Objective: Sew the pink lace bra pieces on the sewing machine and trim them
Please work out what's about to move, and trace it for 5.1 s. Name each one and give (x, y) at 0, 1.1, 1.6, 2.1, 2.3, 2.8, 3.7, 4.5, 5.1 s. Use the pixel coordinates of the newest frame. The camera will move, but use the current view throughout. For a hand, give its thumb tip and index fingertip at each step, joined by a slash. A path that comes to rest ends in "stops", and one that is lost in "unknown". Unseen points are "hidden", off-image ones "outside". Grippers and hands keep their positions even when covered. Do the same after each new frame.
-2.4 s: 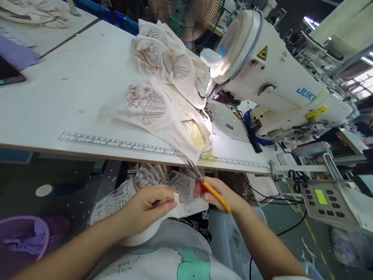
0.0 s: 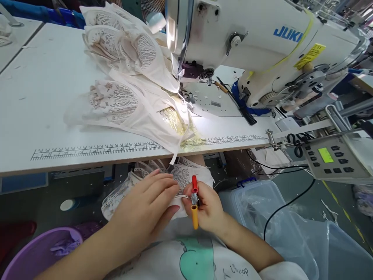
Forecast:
red and orange scissors: (195, 201) (202, 202) (209, 204) (218, 207) (219, 206) (216, 199) (164, 117) (161, 138) (152, 159)
pink lace bra piece: (175, 206) (167, 206) (179, 216) (177, 209) (178, 209) (179, 205) (138, 182) (133, 170) (131, 165)
left hand: (170, 200)/(179, 194) (168, 189)/(168, 200) (188, 200)/(179, 207) (186, 191)/(179, 198) (187, 191)/(180, 197) (187, 188)/(180, 197) (151, 150)/(156, 158) (160, 149)/(170, 129) (127, 152)/(135, 140)
right hand: (184, 201)/(191, 201) (181, 204)/(192, 204) (198, 229)/(212, 207) (218, 243)/(229, 213) (214, 236)/(229, 213) (204, 210)/(222, 208) (148, 133)/(165, 130) (164, 144)/(166, 140) (165, 144)/(162, 158)

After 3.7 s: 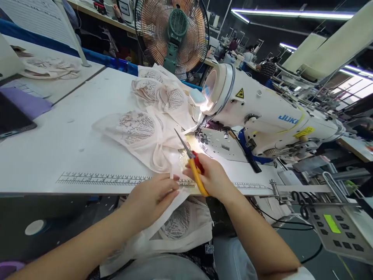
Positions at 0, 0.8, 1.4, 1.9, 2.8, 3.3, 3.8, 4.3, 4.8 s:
red and orange scissors: (193, 161) (182, 176) (173, 199) (171, 214) (174, 216) (177, 212) stops
pink lace bra piece: (160, 226) (152, 206) (155, 202) (161, 199) (166, 200) (169, 197) (170, 196) stops
left hand: (176, 190)/(177, 198) (180, 187)/(190, 168) (153, 187)/(162, 177) (153, 190)/(161, 187) (149, 205)/(161, 199) (152, 199)/(162, 194) (151, 197)/(161, 192) (152, 193)/(162, 189) (155, 194)/(165, 187)
right hand: (177, 174)/(191, 173) (183, 182)/(187, 180) (187, 185)/(182, 198) (181, 197)/(175, 203) (184, 200)/(175, 197) (186, 199)/(178, 198) (189, 197)/(180, 199) stops

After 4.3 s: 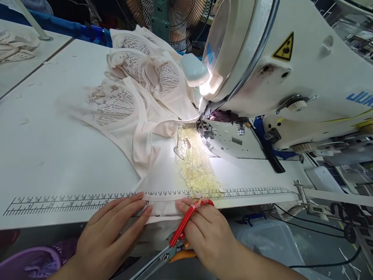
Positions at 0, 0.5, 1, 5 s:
pink lace bra piece: (162, 218) (163, 222) (161, 222) (201, 251)

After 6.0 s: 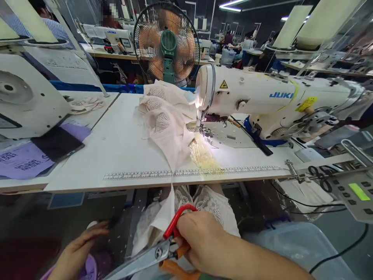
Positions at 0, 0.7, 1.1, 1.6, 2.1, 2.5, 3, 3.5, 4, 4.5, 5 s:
red and orange scissors: (166, 247) (138, 257) (147, 221) (165, 179) (188, 143) (184, 144) (183, 143) (184, 141) (235, 195) (246, 246) (230, 204)
pink lace bra piece: (154, 226) (169, 204) (155, 192) (165, 160) (178, 161) (179, 161) (178, 163) (180, 159) (206, 196) (204, 223) (190, 235)
left hand: (102, 223)/(107, 225) (179, 193)/(178, 180) (182, 154)/(176, 161) (187, 133)/(181, 139) (177, 135)/(173, 138) (174, 131)/(169, 137) unknown
right hand: (180, 241)/(178, 246) (159, 238)/(158, 243) (161, 215)/(159, 213) (179, 186)/(176, 180) (197, 150)/(194, 149) (195, 151)/(190, 148) (194, 153)/(190, 148) (195, 152)/(192, 147) (225, 205)/(232, 204) (236, 246)/(245, 249) (230, 224)/(244, 211)

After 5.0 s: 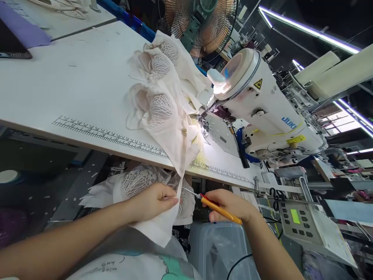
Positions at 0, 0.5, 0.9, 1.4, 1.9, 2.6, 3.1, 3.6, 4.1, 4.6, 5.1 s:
red and orange scissors: (207, 201) (202, 194) (199, 196) (208, 210) (203, 219) (182, 205) (199, 197) (186, 196) (202, 209) (202, 212) (208, 211)
pink lace bra piece: (157, 224) (152, 225) (167, 223) (176, 235) (161, 229) (140, 222) (178, 214) (178, 219) (182, 212) (181, 213) (180, 206)
left hand: (182, 201)/(164, 205) (177, 200)/(173, 211) (178, 201)/(190, 189) (184, 207)/(184, 206) unknown
right hand: (205, 221)/(215, 211) (198, 217)/(210, 202) (188, 206)/(179, 209) (192, 218)/(195, 217) (187, 223)/(188, 212) (174, 214)/(186, 211) (187, 205)/(192, 203) (184, 211)/(189, 202) (191, 209)/(194, 208) (192, 209)/(197, 211) (197, 207)/(199, 206)

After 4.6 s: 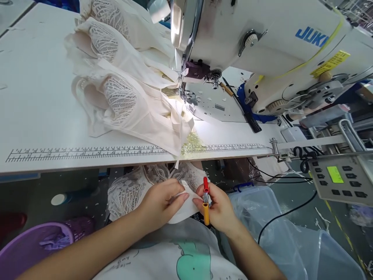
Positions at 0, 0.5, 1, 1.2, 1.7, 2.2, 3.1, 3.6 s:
red and orange scissors: (206, 201) (214, 197) (207, 210) (215, 207) (211, 207) (217, 223) (214, 217) (209, 216)
pink lace bra piece: (181, 208) (178, 201) (188, 217) (187, 216) (184, 212) (183, 211) (181, 213) (182, 214)
left hand: (184, 192)/(179, 207) (175, 185)/(170, 199) (196, 208)/(194, 212) (196, 202)/(189, 211) (197, 201)/(189, 206) (195, 199)/(185, 208) (192, 201)/(182, 209) (192, 199)/(190, 206)
right hand: (195, 200)/(200, 201) (200, 197)/(203, 194) (197, 211)/(205, 209) (198, 215)/(205, 205) (193, 215)/(202, 208) (221, 248)/(223, 228) (204, 229)/(222, 228) (189, 219)/(200, 217)

